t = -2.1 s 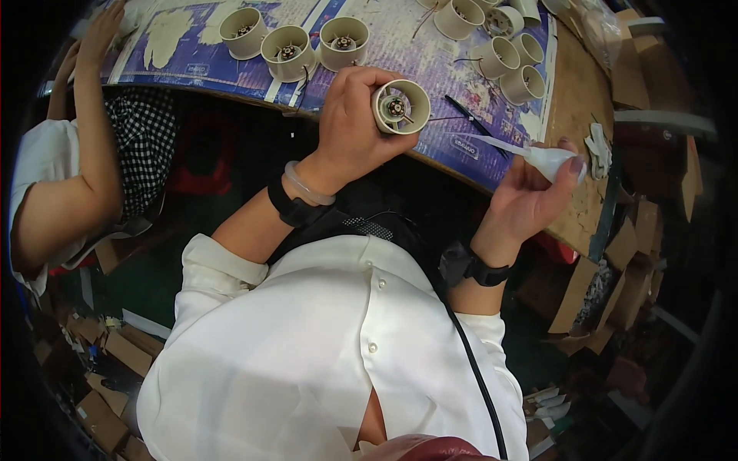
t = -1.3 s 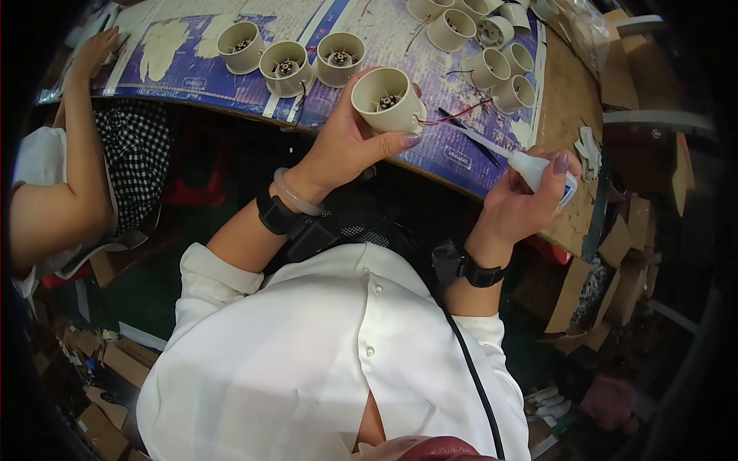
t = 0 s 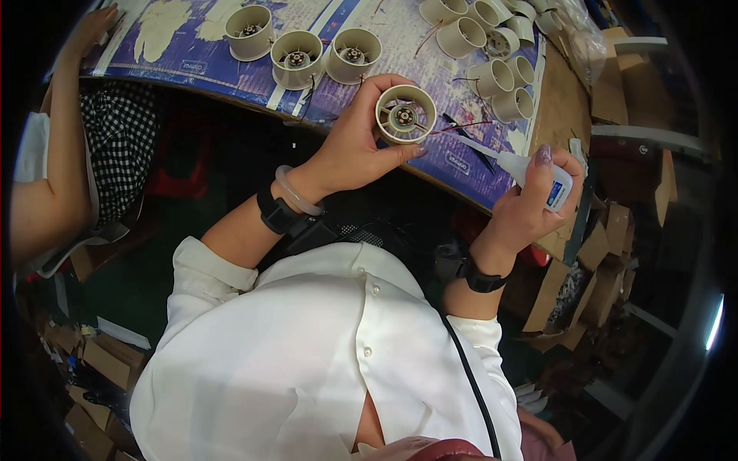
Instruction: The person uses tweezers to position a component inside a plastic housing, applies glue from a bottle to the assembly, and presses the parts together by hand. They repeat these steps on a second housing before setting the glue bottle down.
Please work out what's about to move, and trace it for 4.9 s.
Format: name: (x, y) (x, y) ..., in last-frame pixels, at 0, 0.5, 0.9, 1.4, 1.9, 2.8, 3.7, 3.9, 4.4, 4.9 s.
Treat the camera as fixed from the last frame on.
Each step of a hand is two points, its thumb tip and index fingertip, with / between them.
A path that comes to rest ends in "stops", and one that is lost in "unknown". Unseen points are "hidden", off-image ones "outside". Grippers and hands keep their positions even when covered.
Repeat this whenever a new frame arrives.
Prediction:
white glue bottle: (534, 176) (542, 175) (542, 138) hidden hidden (151, 312) (546, 221) (537, 204) (534, 191) (536, 176)
beige plastic motor housing: (405, 115) (409, 116) (387, 97) (394, 74) (397, 88) (397, 87) (399, 90) (401, 91) (405, 94) (387, 79)
left hand: (418, 153)/(412, 91) (425, 152)/(414, 90) (406, 133)/(394, 75) (413, 92)/(389, 49) (413, 125)/(399, 68) stops
right hand: (542, 152)/(544, 156) (559, 151)/(555, 151) (571, 134)/(553, 112) unknown

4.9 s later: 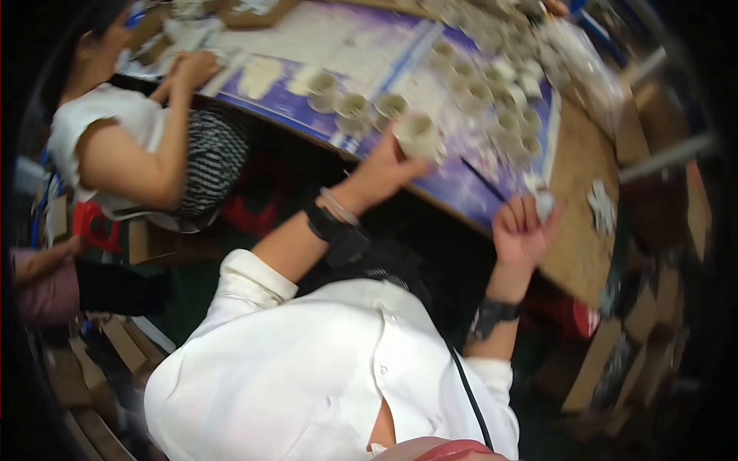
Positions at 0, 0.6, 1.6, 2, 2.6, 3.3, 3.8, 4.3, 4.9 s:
white glue bottle: (543, 205) (529, 218) (517, 220) (514, 219) stops
beige plastic motor housing: (417, 135) (421, 159) (422, 161) (430, 169) stops
left hand: (432, 168)/(426, 123) (443, 185)/(431, 141) (439, 185)/(429, 140) (445, 186)/(428, 144) stops
right hand: (563, 203)/(544, 200) (552, 214)/(531, 202) (523, 208)/(525, 203) (517, 208)/(522, 204) (517, 205)/(518, 205) stops

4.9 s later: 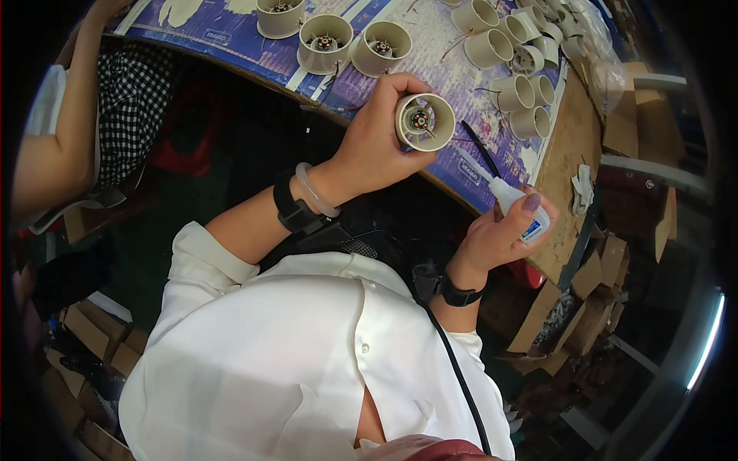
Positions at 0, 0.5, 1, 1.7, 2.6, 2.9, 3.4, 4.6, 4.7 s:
white glue bottle: (520, 209) (519, 211) (521, 212) (521, 215) (544, 199) (537, 192) (529, 183) (514, 183) (514, 183)
beige plastic motor housing: (424, 122) (423, 124) (423, 125) (422, 126) (400, 135) (251, 82) (198, 2) stops
beige plastic motor housing: (280, 14) (280, 14) (280, 14) (280, 14) (280, 14) (280, 14) (280, 14) (384, 114) (384, 114)
left hand: (435, 147)/(422, 93) (432, 146)/(422, 95) (433, 147)/(422, 97) (432, 149)/(423, 96) (417, 172)/(418, 105) (283, 105)/(251, 49) (227, 6)/outside (389, 147)/(383, 83) (391, 149)/(384, 84)
right hand: (531, 199)/(527, 193) (531, 200)/(529, 195) (534, 197)/(532, 192) (533, 199)/(533, 193) (572, 202)/(552, 188) (561, 189)/(541, 177) (554, 179)/(533, 169) (544, 181)/(522, 167) (543, 181)/(521, 166)

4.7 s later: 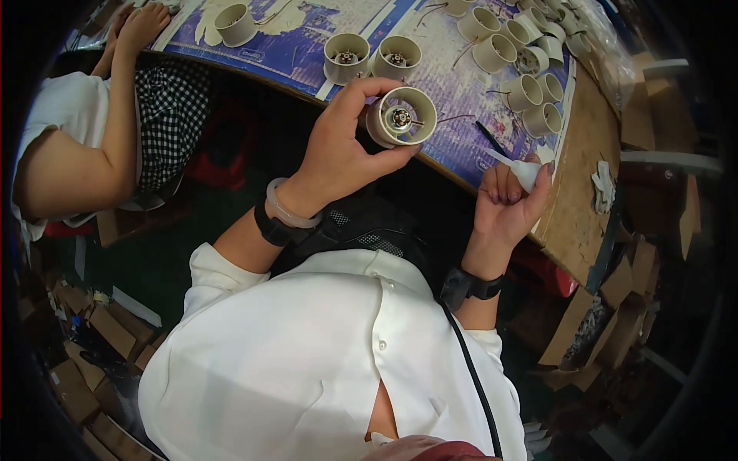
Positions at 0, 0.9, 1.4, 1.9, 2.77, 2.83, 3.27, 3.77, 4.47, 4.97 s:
beige plastic motor housing: (402, 118) (399, 120) (411, 130) (411, 135) (412, 137) (413, 137) (412, 137) (411, 137) (267, 33) (274, 29)
left hand: (409, 147)/(398, 90) (408, 155)/(399, 93) (419, 167)/(412, 101) (420, 169)/(415, 107) stops
right hand: (553, 169)/(531, 157) (548, 179)/(533, 165) (545, 178)/(535, 164) (543, 166)/(533, 161) (541, 161)/(535, 157) (541, 159)/(535, 157) (538, 166)/(533, 158) (541, 165)/(533, 159) (561, 170)/(544, 167) (556, 170)/(537, 163)

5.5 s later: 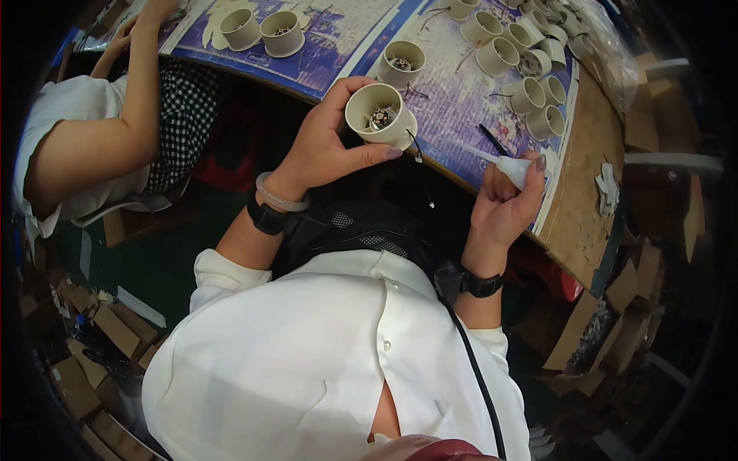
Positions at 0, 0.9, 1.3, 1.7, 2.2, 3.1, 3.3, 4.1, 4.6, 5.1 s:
white glue bottle: (519, 172) (520, 182) (522, 182) (523, 182) (524, 182) (524, 182) (527, 179) (537, 180) (529, 176) (535, 184)
beige plastic motor housing: (381, 116) (400, 132) (401, 132) (401, 133) (401, 134) (402, 134) (398, 129) (280, 45) stops
beige plastic motor housing: (400, 65) (400, 65) (400, 65) (400, 65) (400, 65) (400, 65) (400, 65) (400, 65) (411, 86) (413, 103)
left hand: (394, 156)/(384, 89) (412, 170)/(406, 103) unknown
right hand: (541, 162)/(522, 153) (537, 167)/(524, 159) (535, 168)/(527, 159) (535, 167)/(529, 159) (535, 166)/(527, 160) (535, 166)/(527, 160) (539, 160)/(529, 154) (558, 173)/(543, 165) (551, 168)/(535, 160) (554, 174)/(540, 163)

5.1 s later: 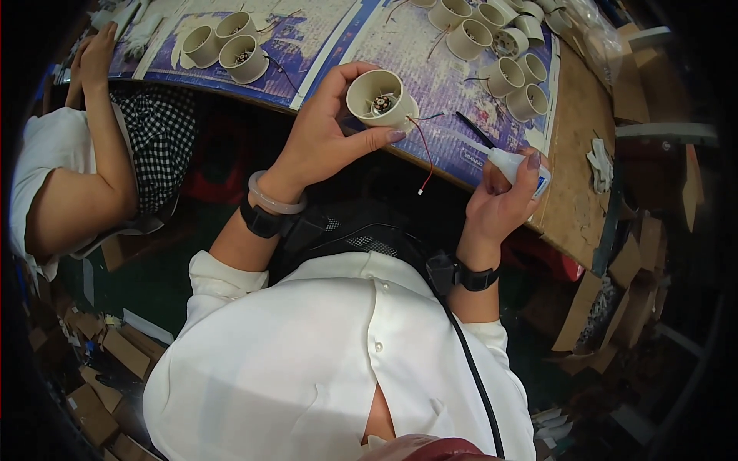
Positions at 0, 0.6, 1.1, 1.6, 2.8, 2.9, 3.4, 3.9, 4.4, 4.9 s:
beige plastic motor housing: (381, 100) (384, 109) (391, 117) stops
left hand: (396, 137)/(379, 73) (400, 145)/(382, 80) (403, 148)/(390, 86) stops
right hand: (537, 157)/(522, 146) (530, 160)/(523, 148) (529, 160)/(521, 149) (525, 159)/(521, 150) (527, 159)/(524, 152) (526, 159)/(524, 152) (526, 158)/(524, 152) (525, 157)/(523, 152) (523, 157)/(523, 155) (515, 149)/(514, 147)

